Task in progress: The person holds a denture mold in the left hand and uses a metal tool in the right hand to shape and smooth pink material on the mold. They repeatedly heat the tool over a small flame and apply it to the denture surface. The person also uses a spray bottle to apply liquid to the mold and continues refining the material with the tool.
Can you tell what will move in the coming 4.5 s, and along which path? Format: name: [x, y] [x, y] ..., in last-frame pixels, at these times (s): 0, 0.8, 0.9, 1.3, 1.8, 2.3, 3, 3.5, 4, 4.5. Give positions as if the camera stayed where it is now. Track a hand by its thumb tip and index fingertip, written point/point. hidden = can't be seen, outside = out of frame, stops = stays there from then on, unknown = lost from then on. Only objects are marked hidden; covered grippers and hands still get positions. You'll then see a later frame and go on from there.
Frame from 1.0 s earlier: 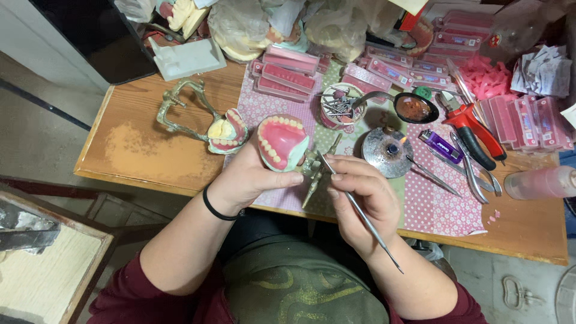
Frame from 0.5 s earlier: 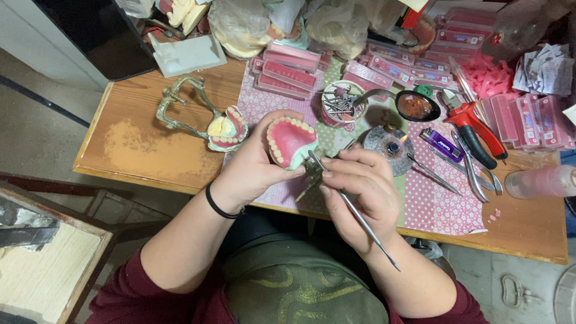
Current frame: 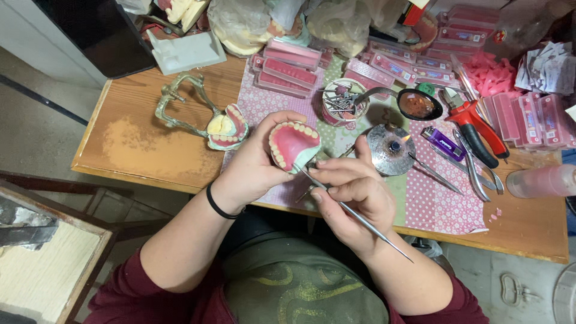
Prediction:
slender metal wax tool: [354, 213] [342, 210] [341, 209] [348, 214] [342, 207] [344, 211] [343, 207] [401, 191] [537, 108] [549, 105]
left hand: [304, 170]/[300, 114] [295, 172]/[299, 116] [294, 172]/[298, 116] [293, 170]/[298, 115] [297, 171]/[299, 115] [292, 169]/[298, 115] [300, 168]/[298, 117] [304, 168]/[293, 115] stops
right hand: [313, 187]/[332, 199] [305, 184]/[321, 196] [304, 182]/[320, 194] [310, 188]/[326, 198] [306, 180]/[323, 192] [305, 183]/[322, 196] [308, 177]/[324, 192] [366, 164]/[386, 177] [477, 102]/[497, 103] [490, 97]/[484, 110]

